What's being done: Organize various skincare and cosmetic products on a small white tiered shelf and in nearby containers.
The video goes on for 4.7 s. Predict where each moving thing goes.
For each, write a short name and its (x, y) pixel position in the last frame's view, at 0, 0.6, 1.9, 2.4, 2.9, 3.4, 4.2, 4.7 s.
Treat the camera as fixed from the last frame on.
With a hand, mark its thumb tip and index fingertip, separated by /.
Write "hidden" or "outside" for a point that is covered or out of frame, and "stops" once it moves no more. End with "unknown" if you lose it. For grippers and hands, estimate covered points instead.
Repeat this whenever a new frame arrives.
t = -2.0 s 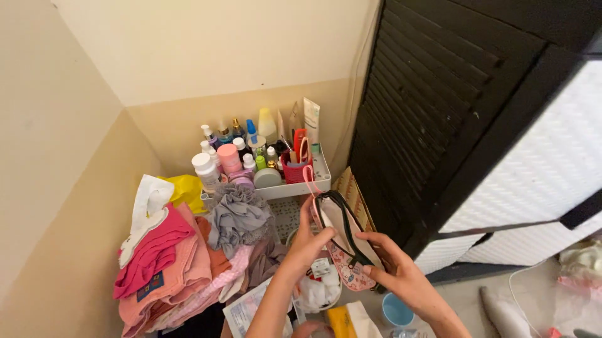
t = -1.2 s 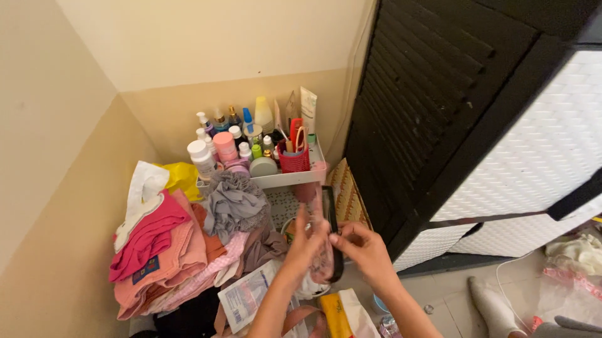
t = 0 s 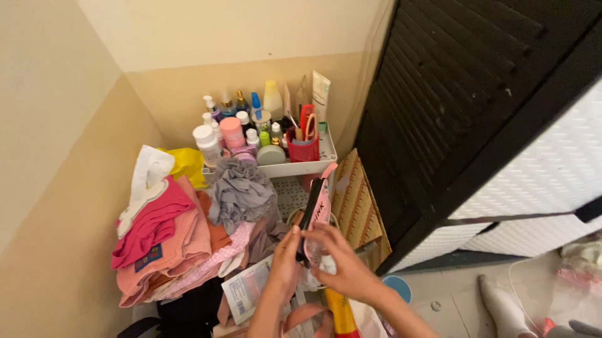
pink patterned zip pouch: (314, 222) (314, 217) (340, 233) (345, 243) (362, 242) (344, 216) (336, 214) (346, 255)
left hand: (294, 229)/(311, 231) (296, 230)/(313, 230) (344, 241)/(341, 217) (353, 241)/(346, 217) (357, 228)/(347, 225) (342, 209)/(340, 210) (332, 200)/(329, 202) (343, 244)/(339, 247)
right hand: (314, 271)/(303, 234) (312, 267)/(311, 257) (352, 219)/(353, 218) (358, 206)/(357, 208) (379, 215)/(379, 215) (362, 198)/(363, 203) (334, 191)/(329, 191) (328, 195)/(324, 200)

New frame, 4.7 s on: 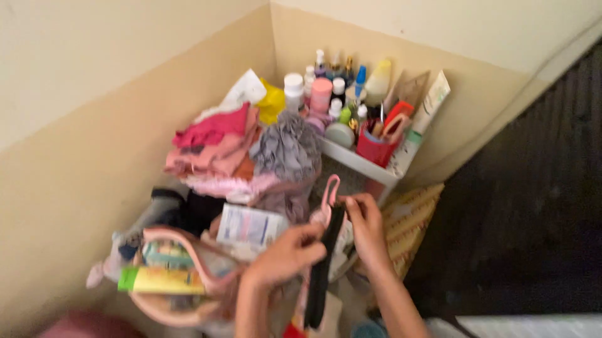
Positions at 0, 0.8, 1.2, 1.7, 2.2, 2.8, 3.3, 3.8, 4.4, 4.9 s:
pink patterned zip pouch: (322, 263) (336, 299) (337, 300) (328, 260) (345, 255) (345, 266) (349, 277) (325, 243) stops
small white oval basket: (340, 252) (340, 252) (340, 252) (340, 252) (340, 252) (340, 252) (322, 243) (323, 242) (322, 239) (320, 237)
left hand: (321, 251)/(317, 251) (338, 274)/(336, 261) (336, 269)/(336, 262) (323, 227)/(322, 231) (334, 229)/(327, 227) (315, 260)/(313, 243) (306, 274)/(298, 255) (291, 265)/(296, 253) (303, 263)/(288, 247) (301, 258)/(281, 247)
right hand: (350, 200)/(345, 202) (343, 222)/(340, 225) (339, 222)/(334, 226) (318, 250)/(330, 218) (338, 243)/(352, 220) (354, 263)/(378, 237) (361, 274)/(367, 242) (337, 252)/(352, 227) (331, 264)/(349, 254) (333, 260)/(345, 252)

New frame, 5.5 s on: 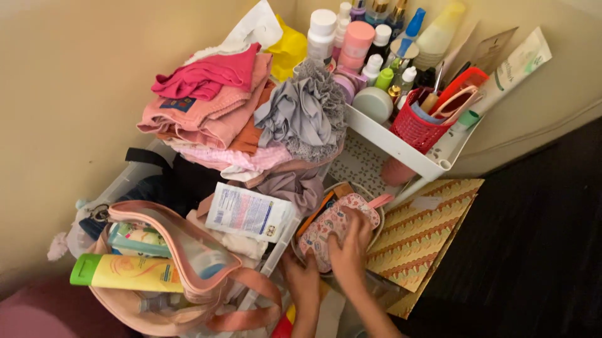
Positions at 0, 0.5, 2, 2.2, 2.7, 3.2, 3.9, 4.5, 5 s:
pink patterned zip pouch: (337, 231) (335, 223) (336, 240) (336, 235) (360, 215) (356, 183) (363, 166) (343, 162) (358, 152)
small white oval basket: (337, 230) (328, 220) (343, 239) (344, 230) (366, 196) (358, 177) (359, 168) (345, 166) (356, 165)
left hand: (310, 250)/(290, 240) (311, 251)/(287, 235) (323, 249)/(298, 234) (327, 245)/(299, 232) (344, 209)/(313, 197) (333, 199)/(320, 196) (337, 206)/(331, 195) (320, 196)/(315, 199) (325, 199)/(322, 202)
right hand: (333, 235)/(346, 209) (320, 242)/(328, 214) (355, 256)/(359, 237) (359, 253)/(366, 232) (368, 239)/(388, 218) (384, 210)/(382, 202) (362, 173)/(386, 186) (368, 161)/(380, 159) (367, 173)/(380, 155)

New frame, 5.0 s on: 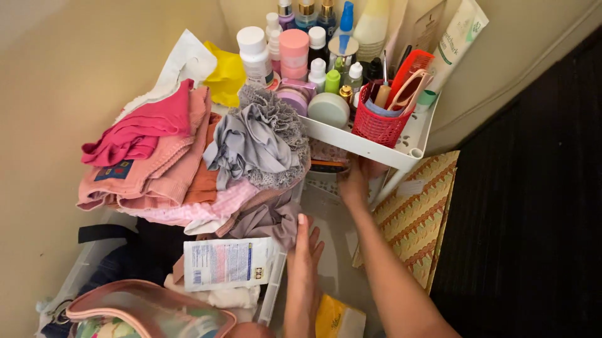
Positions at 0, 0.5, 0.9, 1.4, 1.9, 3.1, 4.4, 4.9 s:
small white oval basket: (326, 173) (324, 167) (324, 162) (321, 158) (316, 171) (323, 164) stops
white and purple lotion tube: hidden hidden hidden hidden hidden hidden (332, 232) (318, 237)
left hand: (302, 222)/(303, 221) (318, 226)/(307, 215) (314, 228)/(304, 220) (315, 232)/(304, 221) (309, 236)/(299, 226) (293, 282)/(274, 292) (330, 234)/(323, 210) (303, 214)/(296, 200)
right hand: (342, 174)/(350, 151) (334, 172)/(347, 156) (331, 172)/(332, 163) (298, 180)/(298, 172) (317, 182)/(321, 176) (328, 232)/(332, 226) (345, 206)/(337, 205) (324, 247)/(318, 223)

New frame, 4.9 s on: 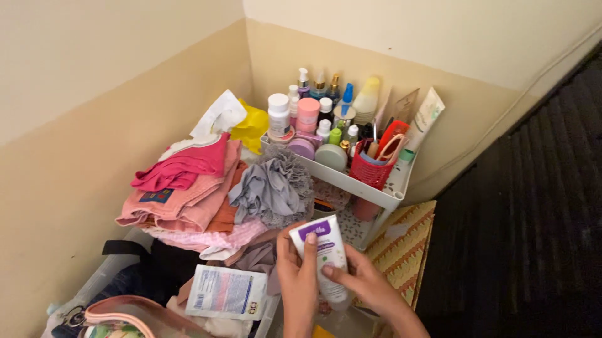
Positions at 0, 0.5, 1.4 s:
white and purple lotion tube: (323, 259) (447, 159) (438, 138)
left hand: (313, 236)/(307, 226) (394, 206)/(390, 187) (412, 175)/(415, 158)
right hand: (327, 269)/(322, 251) (437, 169)/(445, 159) (428, 158)/(428, 149)

